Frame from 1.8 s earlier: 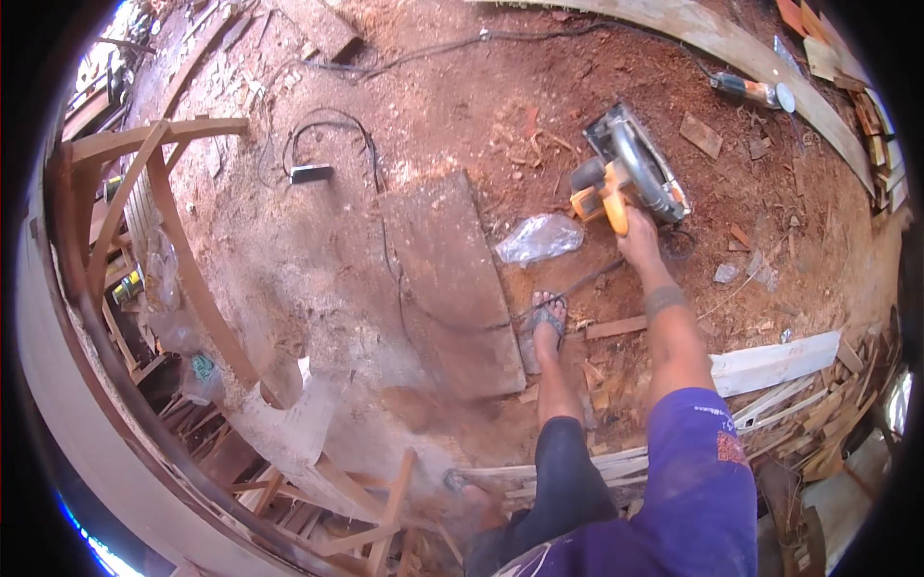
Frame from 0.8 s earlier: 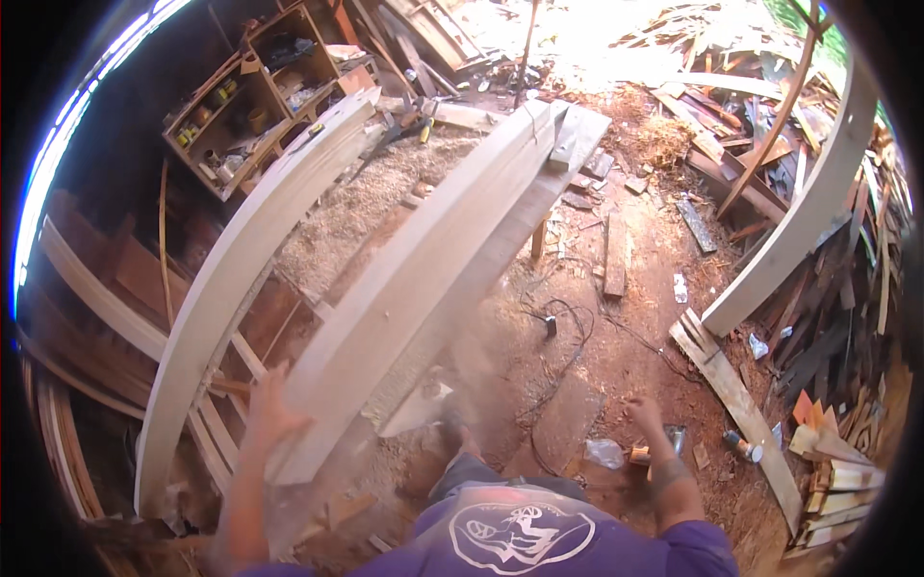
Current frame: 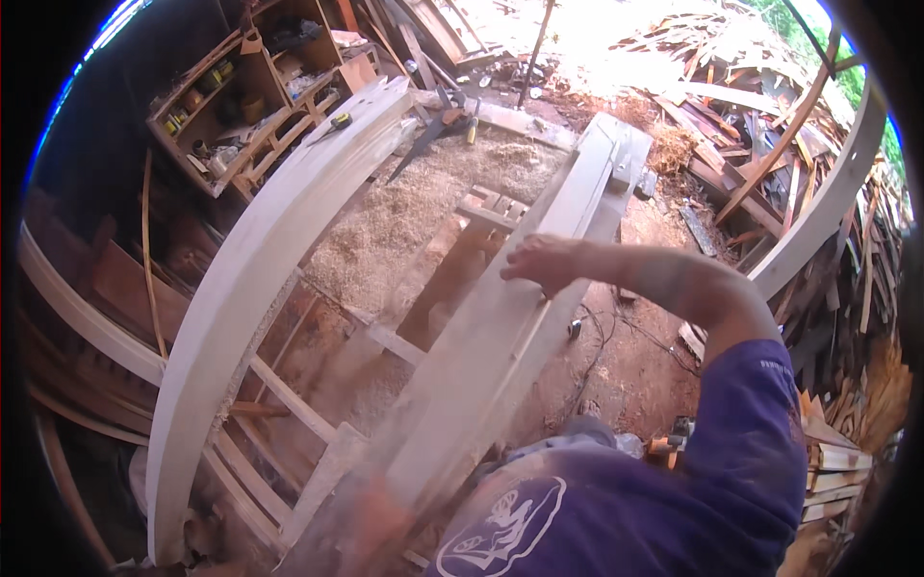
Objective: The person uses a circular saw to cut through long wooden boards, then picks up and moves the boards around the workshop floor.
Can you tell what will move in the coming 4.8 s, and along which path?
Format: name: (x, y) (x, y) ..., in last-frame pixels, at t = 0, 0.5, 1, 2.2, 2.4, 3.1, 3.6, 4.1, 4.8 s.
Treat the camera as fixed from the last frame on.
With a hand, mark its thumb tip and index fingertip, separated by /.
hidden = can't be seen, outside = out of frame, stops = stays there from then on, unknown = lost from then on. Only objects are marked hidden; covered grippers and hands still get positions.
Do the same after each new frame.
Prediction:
long thick pale wooden board: (494, 329) (479, 323) (469, 337) (531, 333) (525, 326) (507, 274) (529, 259) (557, 265) (567, 295)
left hand: (423, 506)/(390, 486) (349, 534)/(330, 512) (354, 444)/(345, 439) (465, 406)/(454, 408) (466, 405)/(446, 392) (434, 472)/(386, 430) (517, 350)/(480, 312) (510, 344)/(478, 297) (476, 339)/(453, 296)
right hand: (543, 293)/(502, 276) (477, 372)/(459, 363) (523, 331)/(530, 337) (553, 363)/(546, 373) (537, 348)/(529, 366) (508, 330)/(469, 304) (580, 223)/(543, 198) (621, 493)/(623, 498) (632, 546)/(624, 555)

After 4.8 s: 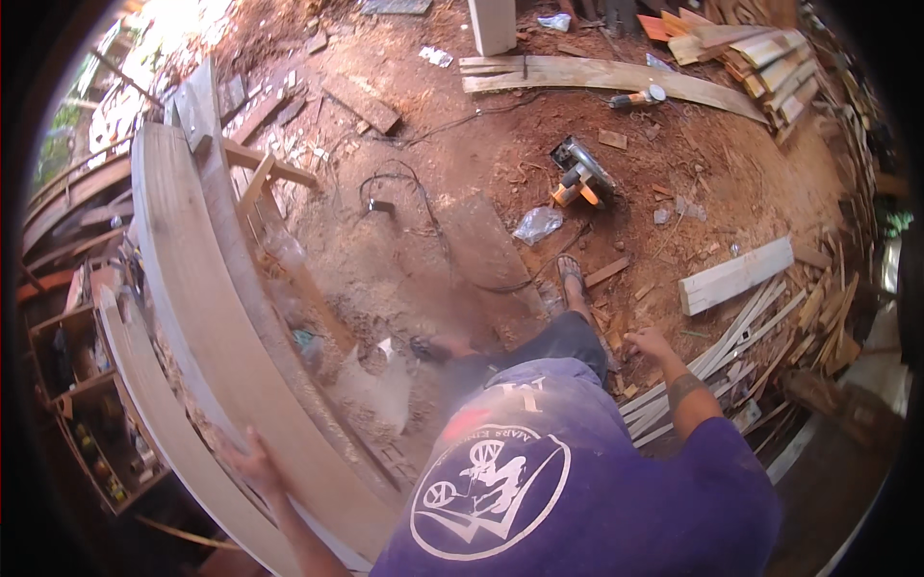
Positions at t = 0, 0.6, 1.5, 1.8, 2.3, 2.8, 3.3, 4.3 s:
orange and grey circular saw: (580, 175) (580, 175) (575, 168) (572, 209) (496, 544) outside outside outside
long thick pale wooden board: (224, 353) (257, 404) (258, 392) (256, 409) (281, 441) stops
left hand: (249, 432)/(214, 433) (328, 519)/(284, 533) (337, 510)/(291, 512) (341, 499)/(305, 502) (350, 548)/(336, 537) outside outside outside
right hand: (626, 336)/(629, 346) (593, 230)/(600, 221) (577, 167)/(578, 168) (572, 183)/(570, 184) (553, 523)/(548, 506) outside outside outside

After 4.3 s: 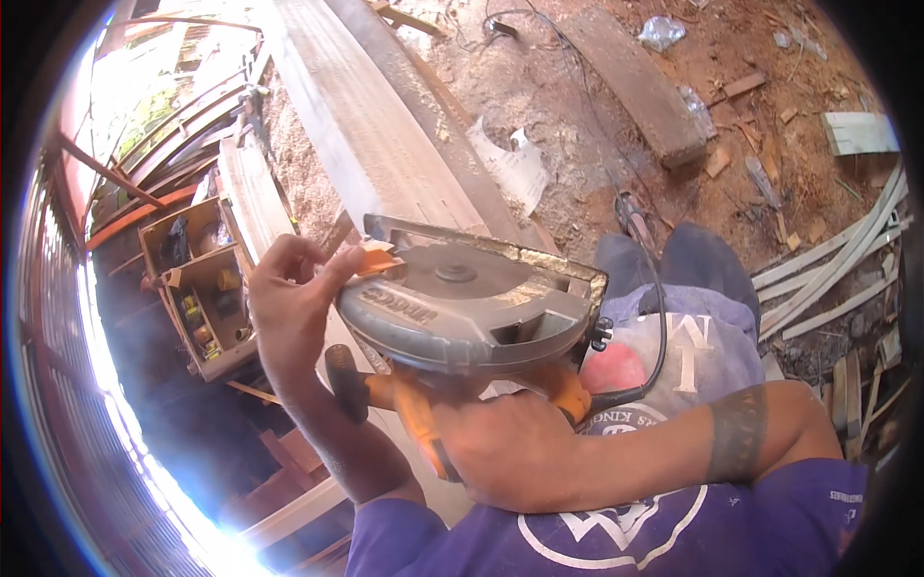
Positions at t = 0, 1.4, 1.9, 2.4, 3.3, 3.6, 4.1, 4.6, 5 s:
orange and grey circular saw: (462, 329) (458, 331) (455, 329) (452, 329) (446, 326) (443, 323) (437, 319) (429, 315) (423, 311)
right hand: (460, 460)/(457, 428) (442, 460)/(438, 422) (452, 455)/(444, 430) (451, 459)/(446, 429) (446, 456)/(434, 418) (444, 449)/(427, 410) (435, 448)/(422, 410) (424, 445)/(419, 415) (421, 440)/(418, 419)

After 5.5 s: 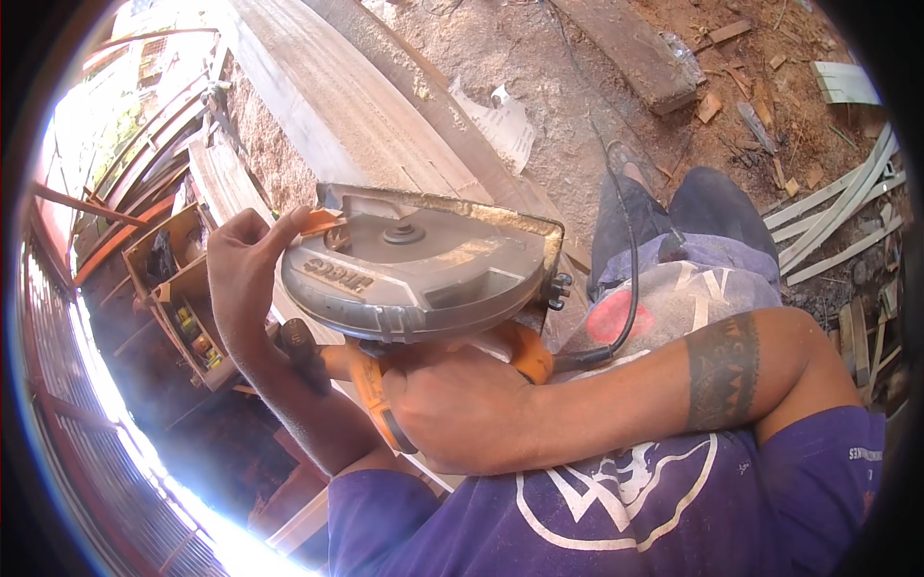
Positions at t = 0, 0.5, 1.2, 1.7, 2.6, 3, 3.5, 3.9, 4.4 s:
orange and grey circular saw: (416, 287) (406, 282) (391, 279) (389, 276) (257, 292) (299, 390) (724, 14) (818, 57) (847, 108)
small wooden offcut block: hidden hidden hidden hidden (411, 225) (411, 225) (403, 271) (587, 271) (493, 38)
right hand: (429, 426)/(422, 405) (423, 415)/(417, 403) (399, 407)/(394, 387) (401, 405)/(394, 390) (286, 398)/(279, 373) (388, 531)/(365, 501) (776, 44)/(772, 43) (832, 58)/(834, 60) (860, 112)/(861, 113)

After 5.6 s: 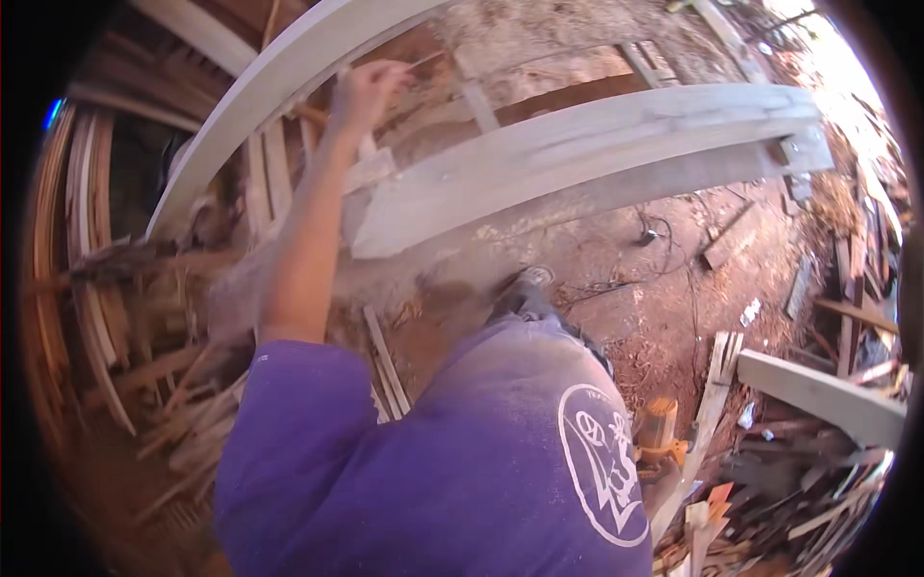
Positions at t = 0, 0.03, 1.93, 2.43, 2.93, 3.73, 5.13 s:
orange and grey circular saw: (660, 440) (661, 435) (626, 466) (777, 350) (851, 240) (858, 116) (850, 148)
long thick pale wooden board: (592, 149) (592, 149) (592, 149) (733, 112) (733, 102) (684, 107) (799, 95)
left hand: (405, 79)/(409, 78) (348, 103)/(351, 101) (669, 127)/(665, 118) (740, 92)/(737, 70) (741, 114)/(746, 74) (721, 72)/(710, 79) (846, 139)/(840, 133)
right hand: (665, 456)/(666, 453) (668, 451)/(669, 449) (629, 470)/(622, 470) (774, 368)/(771, 367) (863, 262)/(858, 263) unknown

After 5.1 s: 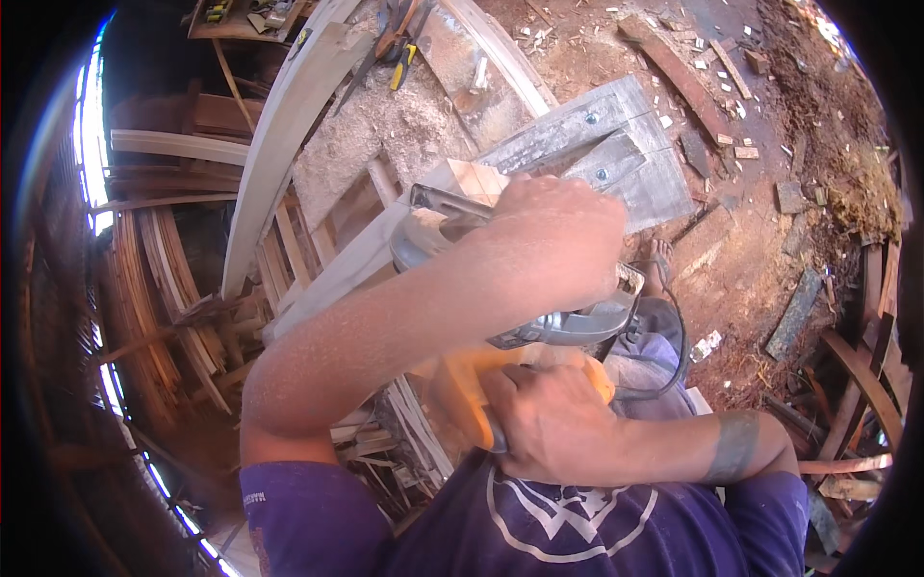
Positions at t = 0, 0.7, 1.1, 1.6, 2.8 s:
orange and grey circular saw: (505, 329) (522, 303) (514, 300) (514, 302) (507, 297)
left hand: (594, 269)/(567, 257) (419, 214)/(376, 226) (412, 207)/(374, 213) (414, 207)/(375, 206) (410, 207)/(371, 199)
right hand: (506, 447)/(505, 394) (500, 421)/(504, 402) (481, 424)/(485, 415) (478, 419)/(478, 408) (472, 415)/(477, 404)

